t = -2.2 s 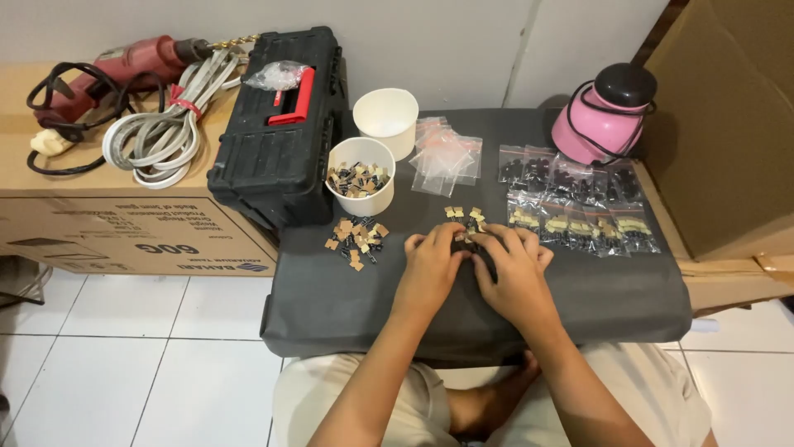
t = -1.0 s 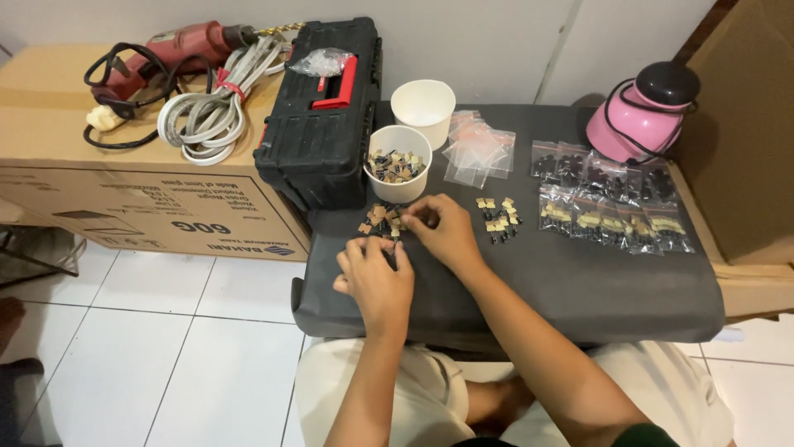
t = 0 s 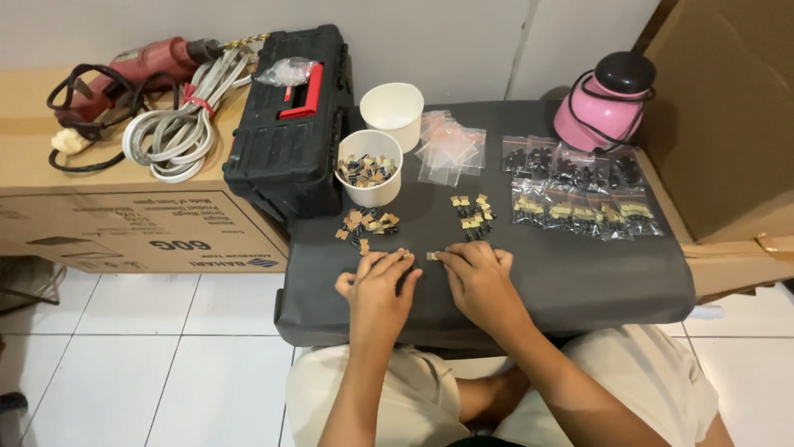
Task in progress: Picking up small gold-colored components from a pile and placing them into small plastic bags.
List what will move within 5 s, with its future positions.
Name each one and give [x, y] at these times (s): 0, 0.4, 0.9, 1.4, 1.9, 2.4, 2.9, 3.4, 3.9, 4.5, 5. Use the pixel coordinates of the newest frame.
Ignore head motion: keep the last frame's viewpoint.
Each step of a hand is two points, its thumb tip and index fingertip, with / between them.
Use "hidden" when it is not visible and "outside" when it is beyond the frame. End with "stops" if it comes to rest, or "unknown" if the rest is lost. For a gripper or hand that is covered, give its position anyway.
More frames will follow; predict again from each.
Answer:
small clear zip bag: hidden hidden hidden [449, 151] [448, 150] [453, 139] [463, 146] [457, 139] [456, 143] [459, 146] [471, 149]
small gold and black clip: [434, 256] [467, 224] hidden hidden hidden hidden hidden hidden hidden hidden hidden
small gold and black clip: [404, 255] [449, 228] hidden hidden hidden hidden hidden hidden hidden hidden hidden
left hand: [420, 271]/[411, 260] [450, 249]/[448, 234] [459, 232]/[443, 204] [449, 230]/[440, 212] [449, 211]/[446, 191] [457, 138]/[448, 110] [494, 152]/[479, 137] [446, 120]/[453, 113] [459, 138]/[448, 135] [473, 152]/[458, 141] [489, 167]/[474, 108]
right hand: [448, 264]/[439, 260] [469, 243]/[455, 237] [478, 213]/[473, 188] [477, 154]/[474, 141] [461, 164]/[463, 162] [453, 161]/[448, 146] [458, 156]/[454, 139] [459, 144]/[458, 145] [468, 135]/[466, 130] [467, 145]/[466, 147] [486, 152]/[481, 137]

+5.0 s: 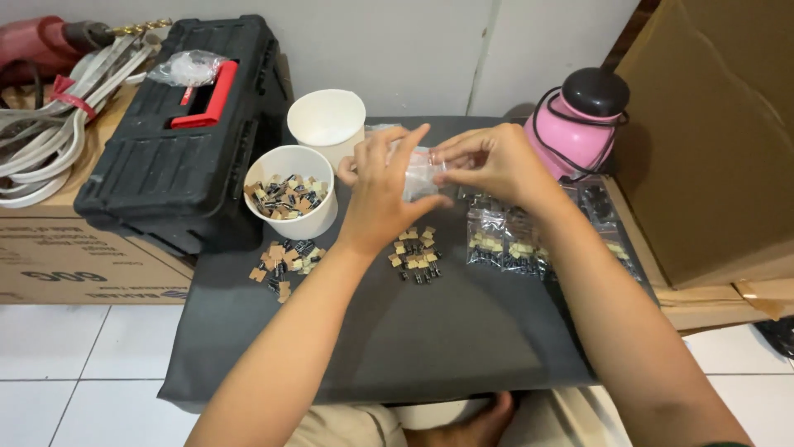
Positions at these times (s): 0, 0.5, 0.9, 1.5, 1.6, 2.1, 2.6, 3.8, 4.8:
small clear zip bag: [422, 176] [414, 169] [414, 171] [410, 168] [410, 169] [412, 167] [410, 164] [421, 171] [427, 175]
small gold and black clip: [428, 235] [428, 235] [428, 234] [432, 234] [432, 233] [437, 231] [432, 216] [444, 157] [442, 163]
left hand: [444, 199]/[424, 126] [438, 169]/[426, 137] [435, 169]/[425, 138] [420, 160]/[414, 126] [417, 157]/[413, 123] [416, 155]/[412, 122] [410, 153]/[407, 120] [433, 169]/[438, 160] [429, 171]/[438, 155]
right hand: [440, 180]/[434, 162] [456, 166]/[458, 156] [433, 232]/[429, 226] [436, 233]/[432, 227] [437, 233]/[433, 227] [441, 232]/[440, 228] [443, 221]/[440, 214] [456, 147]/[452, 154] [449, 162]/[453, 162]

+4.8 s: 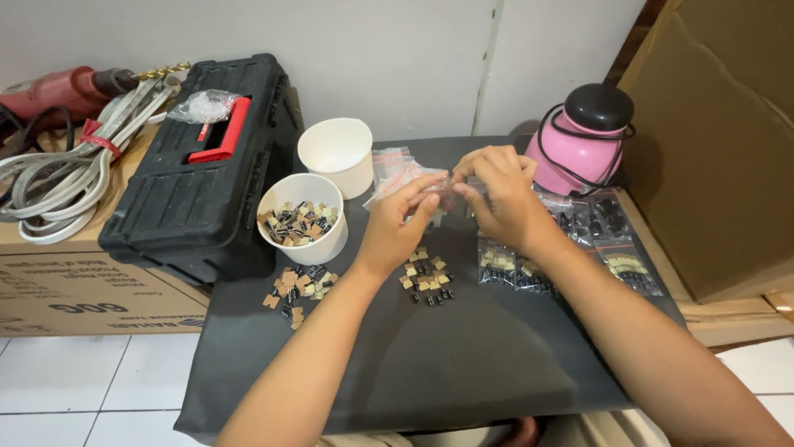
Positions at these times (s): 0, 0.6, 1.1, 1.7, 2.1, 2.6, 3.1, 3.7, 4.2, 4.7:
small clear zip bag: [434, 199] [432, 204] [414, 210] [417, 198] [430, 201] [435, 210] [433, 195] [453, 185] [430, 199] [418, 194]
small gold and black clip: [438, 263] [438, 263] [437, 264] [451, 196] [451, 186] [441, 197] hidden hidden hidden hidden
left hand: [436, 195]/[444, 178] [441, 186]/[454, 173] [408, 175]/[420, 163] [409, 173]/[424, 163] [433, 186]/[445, 177] [437, 192]/[447, 179] [427, 182]/[435, 163] [445, 206]/[445, 169] [420, 177]/[443, 171] [405, 171]/[420, 154]
right hand: [455, 185]/[460, 185] [450, 189]/[453, 182] [440, 282]/[436, 254] [453, 199]/[455, 183] [457, 181]/[461, 174] [448, 199]/[444, 196] [453, 187]/[452, 180] [468, 164]/[469, 165] [450, 189]/[449, 185] [433, 233]/[433, 226]

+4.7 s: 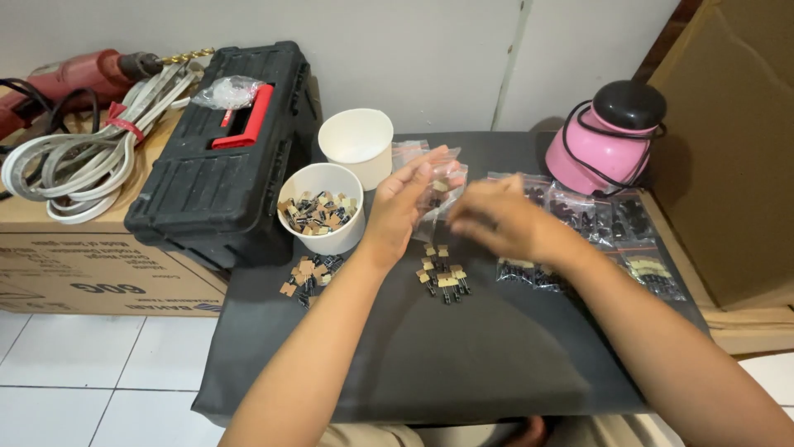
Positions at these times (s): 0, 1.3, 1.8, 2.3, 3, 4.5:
small clear zip bag: [440, 189] [453, 196] [456, 195] [457, 198] [459, 199] [461, 193]
small gold and black clip: [443, 251] [478, 162] [481, 167] [473, 180] [467, 193] hidden
left hand: [429, 165]/[443, 148] [452, 178]/[467, 176] [449, 177]/[466, 171] [453, 179]/[470, 172] [461, 190]/[471, 172] [440, 170]/[474, 161]
right hand: [453, 229]/[453, 222] [482, 168]/[478, 159] [499, 159]/[502, 153] [473, 181]/[479, 170] [469, 203]/[472, 194] [478, 178]/[483, 164]

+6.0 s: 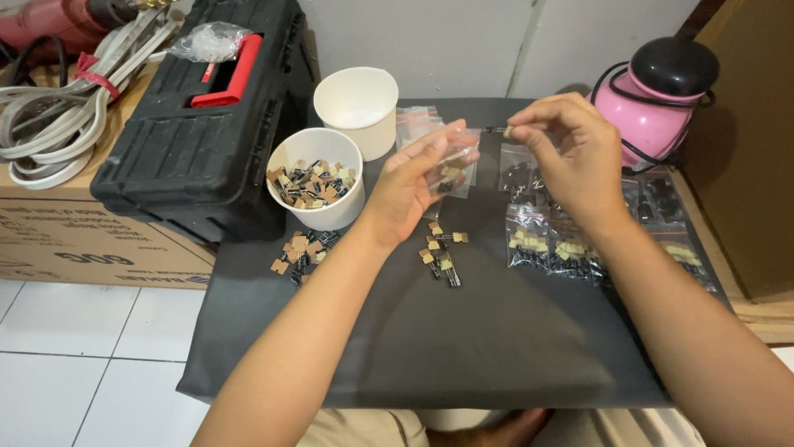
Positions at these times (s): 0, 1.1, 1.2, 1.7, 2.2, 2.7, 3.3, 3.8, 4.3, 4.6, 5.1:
small clear zip bag: [452, 165] [460, 177] [460, 176] [459, 168] [463, 171] [482, 151] [496, 149] [476, 130] stops
small gold and black clip: [500, 130] [468, 159] [467, 161] hidden hidden hidden hidden hidden hidden hidden hidden
left hand: [443, 136]/[458, 122] [461, 148]/[479, 139] [461, 152]/[479, 132] [455, 177]/[464, 128] [456, 174]/[466, 124] [467, 159]/[472, 149] [476, 172]/[474, 150] [465, 150]/[454, 133] [466, 150]/[455, 136] [467, 153]/[453, 137] [469, 149]/[460, 132]
right hand: [509, 129]/[515, 118] [488, 156]/[486, 145] [487, 161]/[484, 140] [477, 169]/[485, 145] [477, 169]/[490, 151] [499, 136]/[510, 125] [523, 122]/[541, 109] [487, 156]/[509, 107] [486, 159]/[510, 118] [480, 165]/[506, 113] [490, 151]/[514, 106]

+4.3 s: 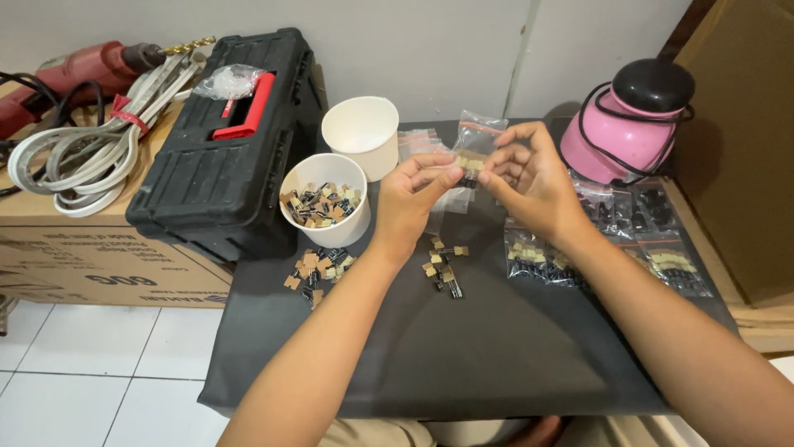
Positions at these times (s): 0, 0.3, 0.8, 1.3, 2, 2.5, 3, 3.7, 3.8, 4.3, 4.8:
small clear zip bag: [474, 150] [474, 152] [475, 152] [467, 166] [469, 188] [472, 197] [478, 192] [454, 192] [443, 183] [438, 178] [448, 182]
small gold and black clip: [460, 251] [460, 251] [460, 251] [460, 251] [460, 251] [460, 251] [460, 251] [460, 251] [460, 251] [457, 252] [487, 156]
left hand: [460, 170]/[450, 157] [462, 172]/[449, 158] [463, 169]/[455, 153] [454, 165]/[452, 147] [442, 159]/[459, 159] [469, 186]/[470, 167] [451, 164]/[471, 163] [457, 159]/[479, 175] [443, 146]/[465, 159] [420, 146]/[448, 136] [433, 153]/[456, 152]
right hand: [480, 177]/[501, 139] [475, 183]/[497, 134] [484, 169]/[505, 127] [475, 182]/[494, 131] [484, 171]/[490, 136] [479, 168]/[483, 162] [501, 150]/[502, 142] [500, 151]/[502, 147] [490, 162]/[493, 165] [461, 261]/[461, 248] [501, 151]/[497, 145]

